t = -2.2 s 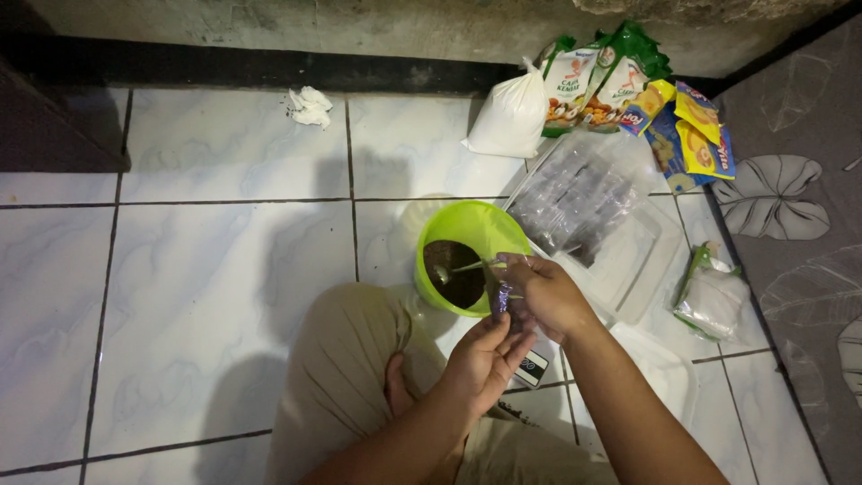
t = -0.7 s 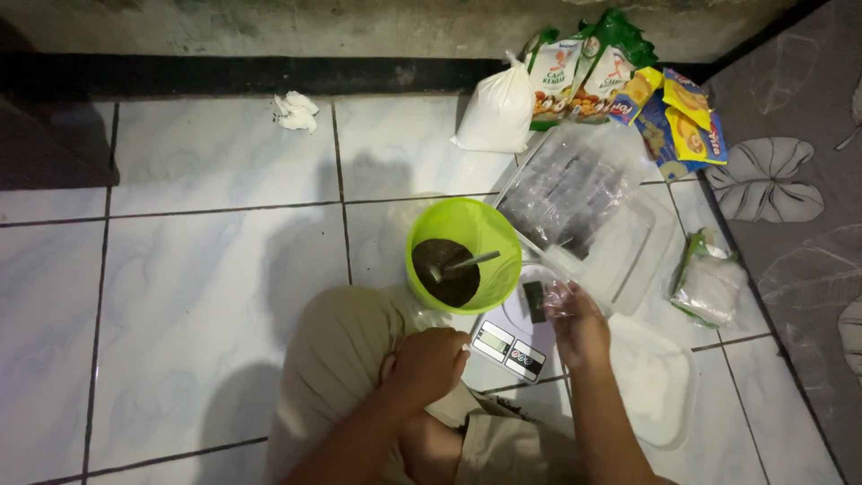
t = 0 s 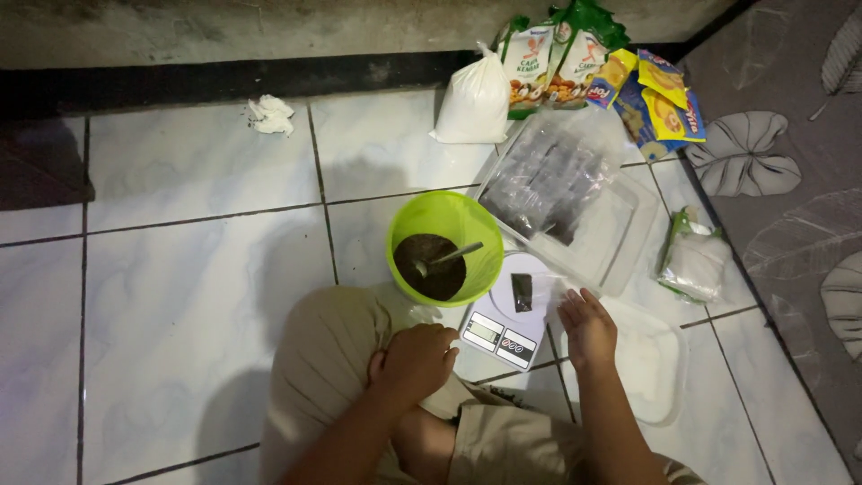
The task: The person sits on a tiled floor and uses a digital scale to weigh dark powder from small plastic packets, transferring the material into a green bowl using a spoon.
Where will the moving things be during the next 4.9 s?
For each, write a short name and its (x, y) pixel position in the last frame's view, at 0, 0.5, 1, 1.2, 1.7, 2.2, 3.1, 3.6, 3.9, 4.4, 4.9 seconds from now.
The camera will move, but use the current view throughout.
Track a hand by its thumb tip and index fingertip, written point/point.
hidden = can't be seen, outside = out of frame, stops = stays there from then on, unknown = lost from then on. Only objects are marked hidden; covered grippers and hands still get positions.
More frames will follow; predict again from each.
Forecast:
small clear packet of dark powder: (528, 292) (528, 292) (528, 292) (528, 292) (528, 292) (528, 295) (529, 295) (528, 290) (558, 300) (532, 281) (464, 266)
left hand: (456, 351)/(456, 337) (454, 350)/(455, 336) (454, 348)/(455, 338) (455, 348)/(455, 339) (455, 349)/(454, 339) (454, 350)/(455, 339) (454, 349)/(454, 338) (506, 389)/(507, 376) (483, 339)/(483, 328) (382, 348)/(385, 339) (400, 299)/(408, 291)
right hand: (576, 299)/(581, 291) (598, 313)/(594, 309) (590, 310)/(587, 308) (588, 310)/(585, 308) (572, 304)/(590, 297) (555, 318)/(559, 319) (552, 315)/(552, 319) (555, 303)/(551, 302) (585, 291)/(581, 291) (577, 277)/(570, 278) (493, 274)/(486, 266)

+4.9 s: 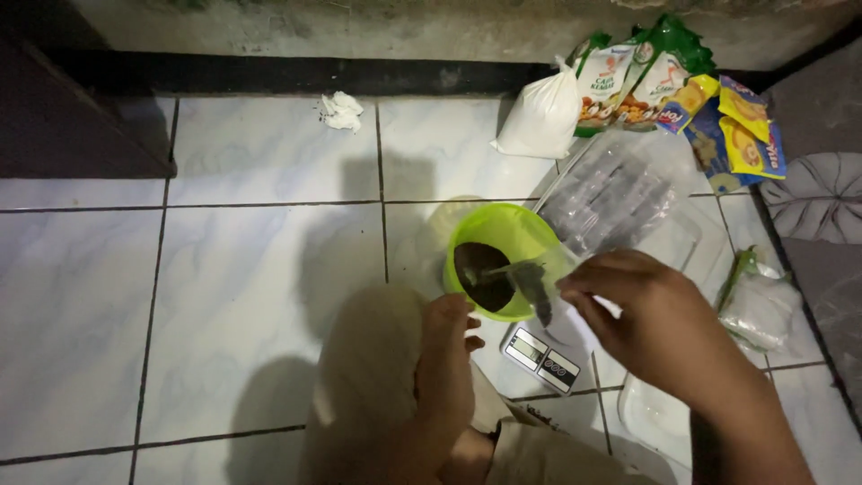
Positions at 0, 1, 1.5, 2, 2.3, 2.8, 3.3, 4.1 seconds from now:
small clear packet of dark powder: (536, 286) (425, 272) stops
metal spoon: (494, 272) (485, 275) (482, 271) (476, 272) (474, 271) (511, 270) (499, 278) (502, 264)
left hand: (460, 307)/(467, 300) (395, 247)/(412, 257) (396, 250)/(412, 262) (396, 253)/(416, 264) (397, 253)/(417, 264) (394, 253)/(415, 263) (394, 253)/(414, 262) (392, 246)/(415, 254)
right hand: (569, 298)/(561, 289) (496, 279)/(496, 273) (504, 271)/(510, 275) (491, 273)/(502, 280) (482, 270)/(495, 278) (530, 275)/(531, 268) (518, 277)/(521, 279) (532, 249)/(537, 265)

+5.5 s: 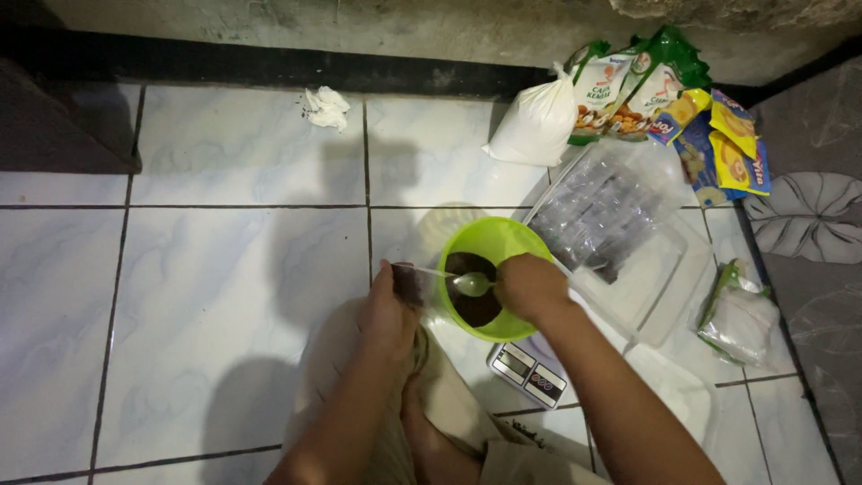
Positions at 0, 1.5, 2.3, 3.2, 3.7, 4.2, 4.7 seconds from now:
small clear packet of dark powder: (414, 284) (418, 285) (416, 282) (538, 387) (559, 324) stops
metal spoon: (481, 284) (494, 291) (496, 276) (485, 282) stops
left hand: (381, 261)/(410, 266) (382, 262)/(407, 266) (380, 263)/(406, 267) (496, 371)/(495, 356) (496, 366)/(514, 371) (494, 359)/(516, 369) (490, 356)/(513, 370)
right hand: (498, 289)/(507, 290) (514, 299)/(518, 292) (524, 283)/(519, 274) (590, 386)/(577, 380) (594, 326)/(588, 323) (623, 341)/(613, 340) (621, 347)/(616, 346)

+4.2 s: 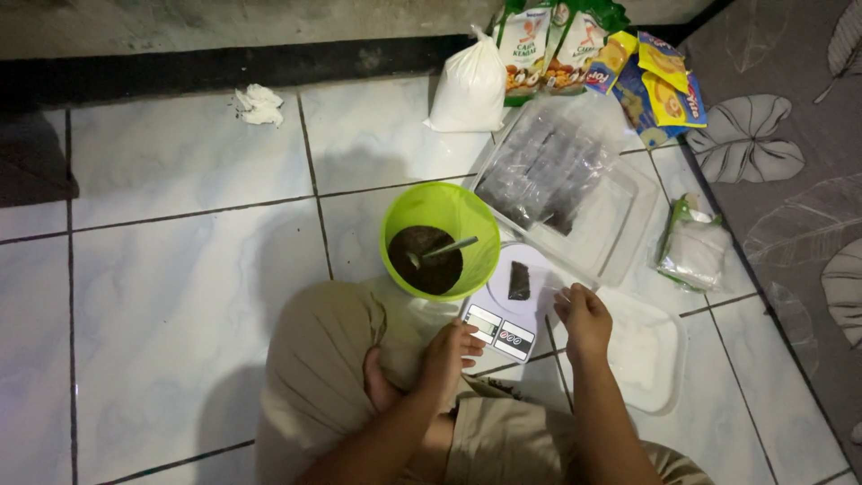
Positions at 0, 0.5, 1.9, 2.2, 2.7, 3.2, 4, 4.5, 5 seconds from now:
small clear packet of dark powder: (524, 282) (524, 282) (524, 282) (524, 282) (528, 283) (573, 238) (555, 236) (550, 227) (571, 223)
left hand: (456, 323)/(480, 330) (453, 321)/(478, 332) (453, 321)/(478, 334) (454, 321)/(477, 333) (454, 323)/(479, 335) (460, 329)/(478, 340) (424, 356)/(438, 365) unknown
right hand: (577, 286)/(571, 288) (577, 293)/(576, 293) (577, 297)/(577, 297) (574, 296)/(574, 297) (557, 292)/(568, 285) (598, 234)/(599, 235) (569, 238)/(570, 227) (546, 230)/(536, 244) (575, 240)/(582, 229)

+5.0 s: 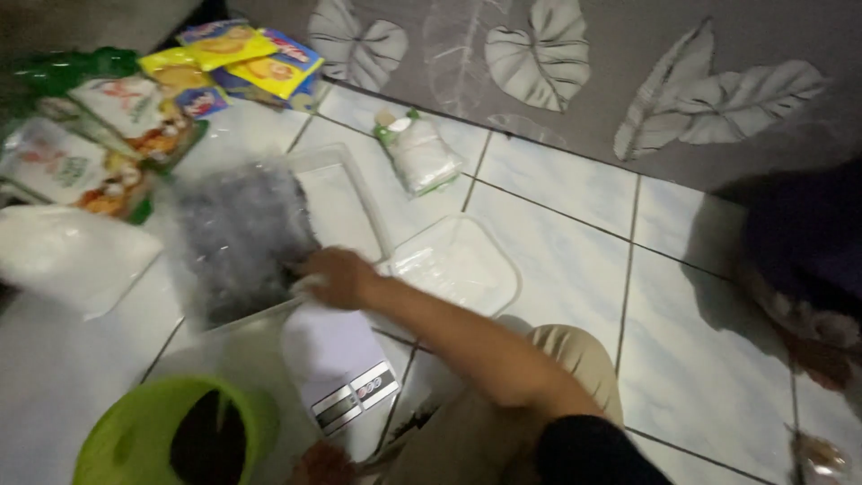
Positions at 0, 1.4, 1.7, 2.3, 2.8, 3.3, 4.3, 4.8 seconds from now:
small clear plastic bag: hidden (446, 303) (435, 350) (399, 470) outside outside outside outside
left hand: (295, 447)/(325, 440) (288, 470)/(316, 458) (335, 473)/(349, 456) outside/(360, 473) outside outside outside outside
right hand: (307, 285)/(304, 268) (443, 296)/(450, 300) (432, 351)/(438, 324) (419, 482)/(406, 423) outside outside outside outside

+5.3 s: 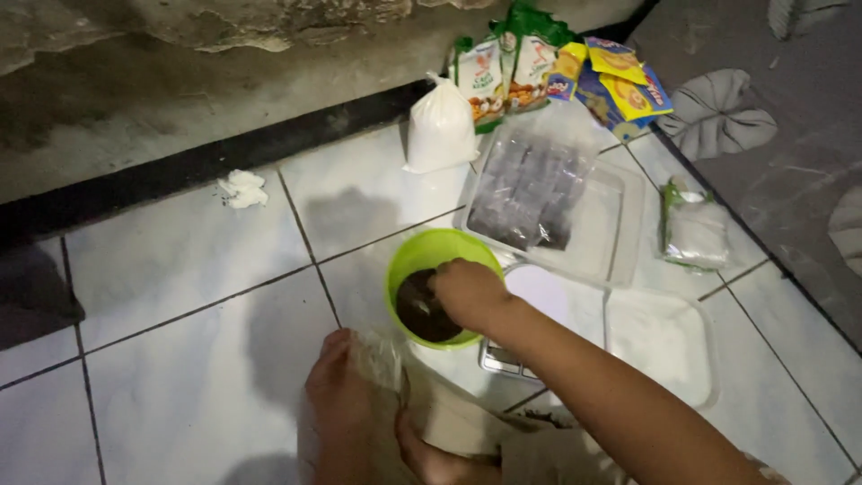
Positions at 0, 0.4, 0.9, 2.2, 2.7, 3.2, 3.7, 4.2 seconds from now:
metal spoon: (424, 302) (422, 302) hidden (486, 259) (463, 272) (450, 273) (438, 286) (432, 290)
small clear plastic bag: (376, 360) (370, 345) (372, 345) (427, 297) (448, 293) (442, 291) (435, 293) (409, 292)
left hand: (371, 362)/(370, 359) (352, 338)/(355, 331) (354, 343)/(353, 337) (418, 287)/(418, 284) (436, 282)/(436, 279) (434, 281)/(435, 277) (420, 273)/(425, 269) (389, 291)/(385, 286)
right hand: (454, 300)/(449, 302) (447, 295)/(444, 295) (440, 302)/(442, 301) (501, 256)/(505, 258) (476, 260)/(484, 261) (461, 266)/(474, 258) (464, 253)/(472, 264) (467, 279)/(471, 289)

